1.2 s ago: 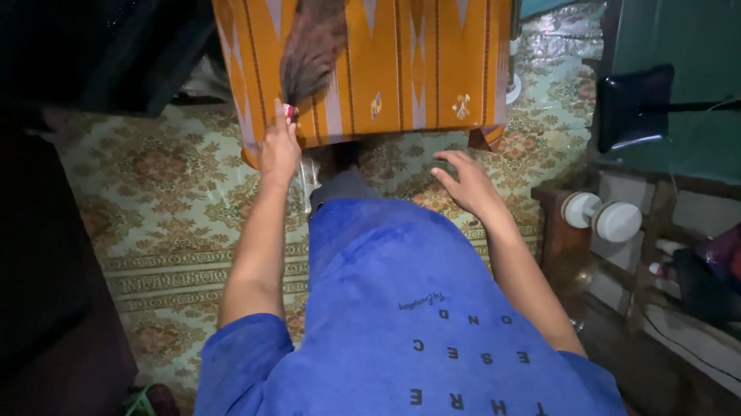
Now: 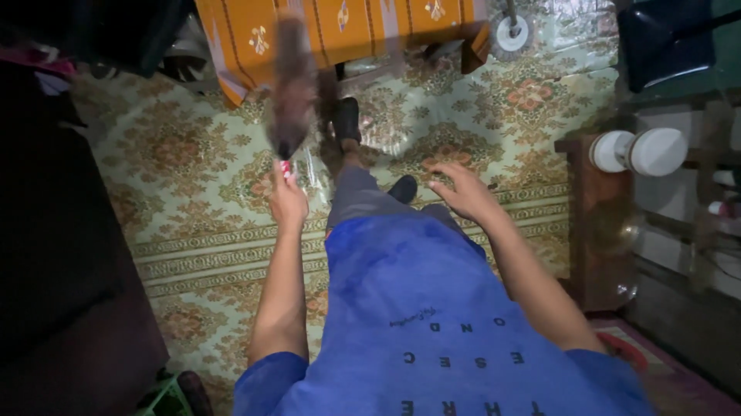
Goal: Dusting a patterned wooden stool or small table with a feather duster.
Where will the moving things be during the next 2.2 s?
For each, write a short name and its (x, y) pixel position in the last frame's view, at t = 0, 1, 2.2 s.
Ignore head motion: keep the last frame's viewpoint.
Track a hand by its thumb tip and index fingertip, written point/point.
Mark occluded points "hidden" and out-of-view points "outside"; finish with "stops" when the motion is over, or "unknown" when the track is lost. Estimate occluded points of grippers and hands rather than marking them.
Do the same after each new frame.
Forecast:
brown feather duster: (291, 116) (334, 35) (287, 45)
left hand: (292, 175)/(274, 157) (314, 101)/(304, 73) (286, 113)/(269, 86)
right hand: (431, 184)/(431, 167) (400, 71)/(405, 27) (391, 139)/(393, 118)

